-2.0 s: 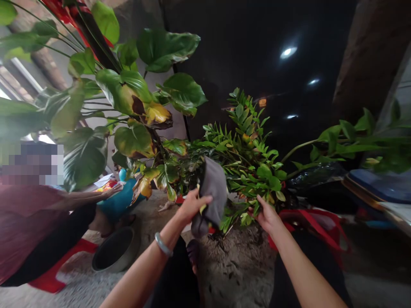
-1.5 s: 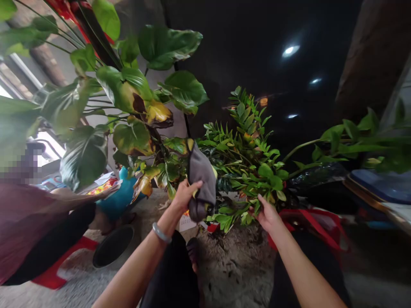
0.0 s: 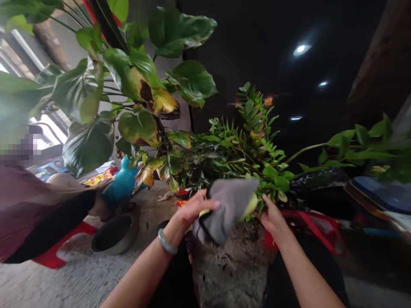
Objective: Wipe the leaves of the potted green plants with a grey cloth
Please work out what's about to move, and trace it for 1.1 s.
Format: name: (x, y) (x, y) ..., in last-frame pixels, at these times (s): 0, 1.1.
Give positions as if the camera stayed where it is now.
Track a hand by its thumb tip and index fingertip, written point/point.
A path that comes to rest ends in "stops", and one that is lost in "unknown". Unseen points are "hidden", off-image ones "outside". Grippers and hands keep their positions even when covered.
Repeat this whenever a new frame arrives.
grey cleaning cloth: (226, 208) (236, 239)
left hand: (222, 205)/(221, 201) (227, 243)/(231, 235)

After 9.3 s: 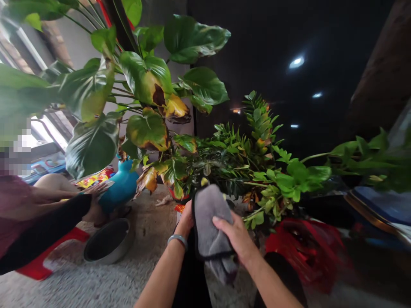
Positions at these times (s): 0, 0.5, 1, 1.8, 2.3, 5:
grey cleaning cloth: (213, 227) (201, 230) (218, 233) (228, 189) (235, 236) (252, 231)
right hand: (214, 216)/(213, 212) (201, 222)/(198, 217) (219, 220)/(215, 220) (228, 194)/(229, 190) (234, 236)/(236, 231) unknown

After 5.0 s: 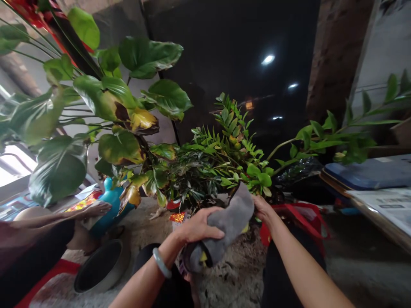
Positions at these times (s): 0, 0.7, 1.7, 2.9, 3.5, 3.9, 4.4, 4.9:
grey cleaning cloth: (228, 224) (211, 186) (187, 176) (177, 165) (169, 186) (168, 171) (186, 166) (210, 189)
left hand: (224, 232)/(228, 212) (215, 193)/(212, 177) (191, 181)/(187, 169) (181, 178)/(176, 165) (174, 195)/(170, 184) (173, 179)/(166, 166) (190, 171)/(186, 159) (207, 192)/(212, 176)

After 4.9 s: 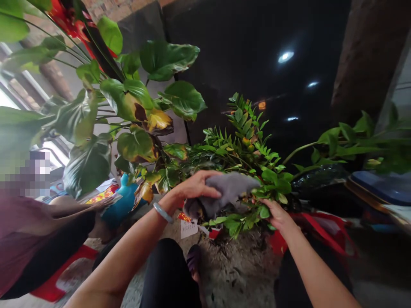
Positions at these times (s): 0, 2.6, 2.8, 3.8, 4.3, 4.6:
grey cleaning cloth: (222, 191) (230, 170) (241, 218) (212, 206) (204, 201) (196, 168)
left hand: (219, 194)/(224, 178) (234, 176)/(233, 164) (228, 224)/(240, 209) (209, 207)/(216, 194) (203, 204)/(207, 191) (196, 179)/(195, 164)

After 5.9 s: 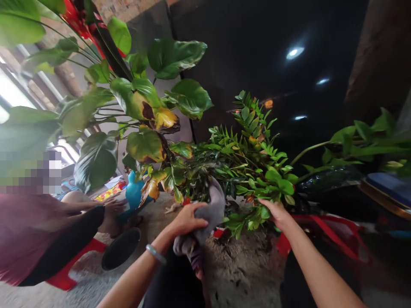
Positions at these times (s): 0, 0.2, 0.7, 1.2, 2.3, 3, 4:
grey cleaning cloth: (208, 215) (203, 206) (216, 214) (217, 211) (193, 228) (216, 198) (248, 215)
left hand: (205, 221)/(208, 206) (201, 210)/(202, 195) (214, 216)/(218, 201) (215, 211)/(218, 199) (195, 223)/(195, 211) (213, 203)/(210, 185) (237, 217)/(243, 199)

